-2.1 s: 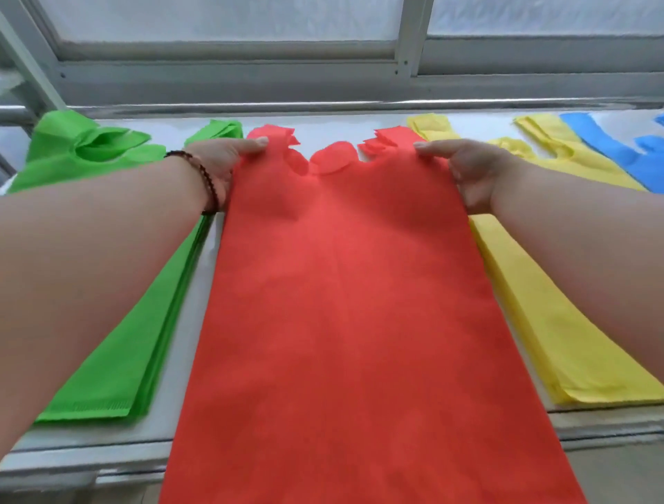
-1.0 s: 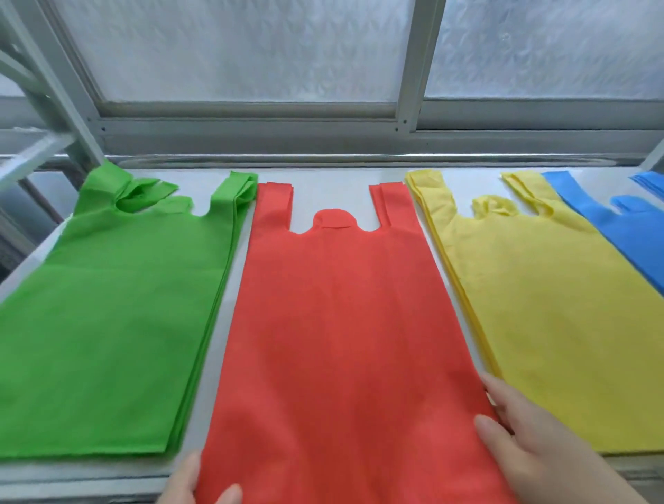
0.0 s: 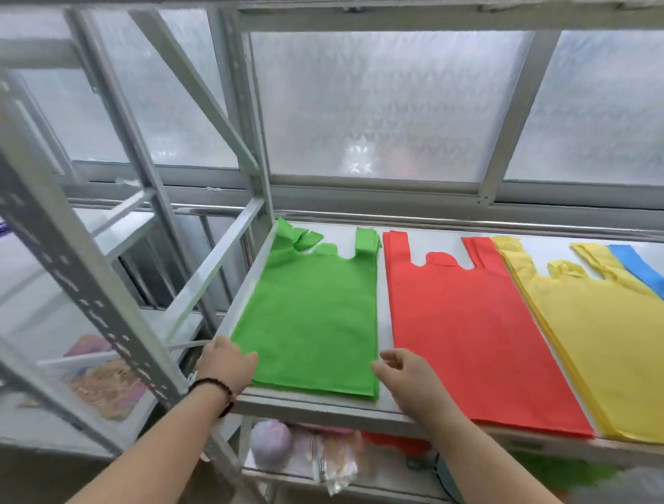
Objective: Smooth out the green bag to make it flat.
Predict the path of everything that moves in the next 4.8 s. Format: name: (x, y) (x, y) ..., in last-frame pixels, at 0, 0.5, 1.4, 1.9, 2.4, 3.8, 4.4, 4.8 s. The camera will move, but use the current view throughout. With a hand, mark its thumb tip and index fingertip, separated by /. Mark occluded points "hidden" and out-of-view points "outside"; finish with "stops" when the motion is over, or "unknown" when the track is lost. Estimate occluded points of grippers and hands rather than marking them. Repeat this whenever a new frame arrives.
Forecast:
green fabric bag stack: (316, 314) (306, 310) (318, 354) (321, 345) (320, 346) (304, 338) (286, 325) (267, 325)
left hand: (252, 355)/(222, 347) (263, 340)/(256, 341) unknown
right hand: (372, 365)/(378, 352) (354, 359)/(356, 363) (360, 276)/(361, 282) (353, 251)/(351, 246) (366, 247)/(361, 257) (368, 241)/(375, 244) (380, 400)/(379, 409) (359, 401)/(366, 394)

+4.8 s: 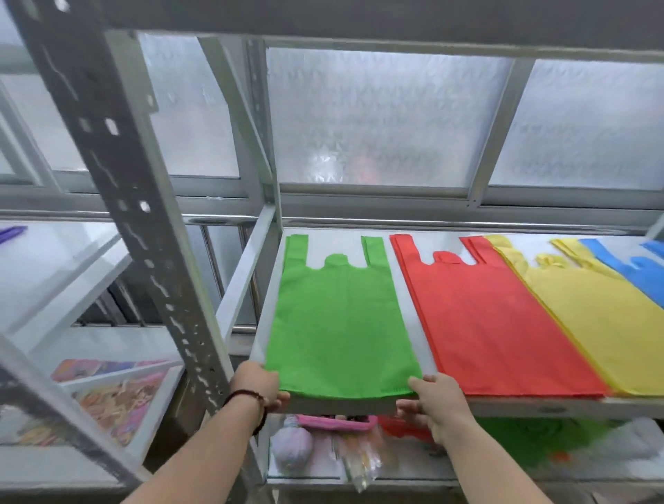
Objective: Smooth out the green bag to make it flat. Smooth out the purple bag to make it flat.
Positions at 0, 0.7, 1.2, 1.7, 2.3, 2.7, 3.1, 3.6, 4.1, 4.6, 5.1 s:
green fabric bag stack: (339, 320) (98, 240) stops
purple fabric bag stack: (10, 234) (10, 234) (10, 234) (10, 234) (10, 234) (10, 234) outside outside (15, 336) (20, 373) outside
left hand: (265, 378)/(266, 372) (117, 453)/(101, 481) unknown
right hand: (412, 386)/(418, 379) (319, 341)/(323, 308) outside outside outside outside outside outside outside outside outside

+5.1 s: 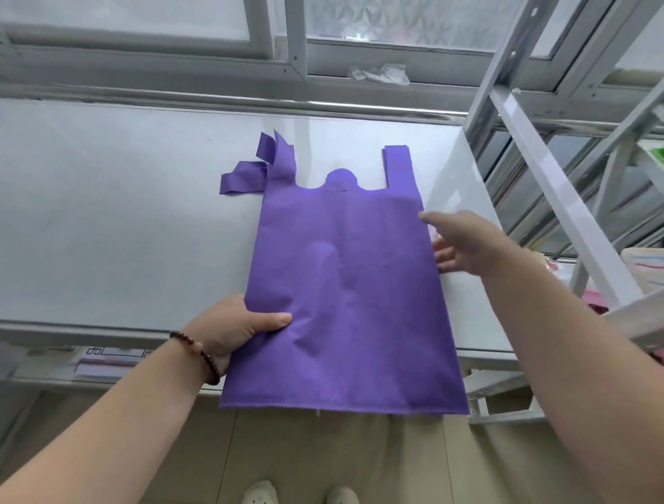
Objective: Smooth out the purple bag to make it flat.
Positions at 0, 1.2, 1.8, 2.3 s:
purple fabric bag stack: (342, 286) (358, 300) (362, 296) (361, 281)
left hand: (293, 327)/(300, 311) (304, 153)/(294, 158) (276, 245)/(271, 223) (281, 339)/(287, 353)
right hand: (415, 220)/(419, 235) (451, 383)/(417, 334) (452, 393)/(431, 354) (440, 259)/(433, 261)

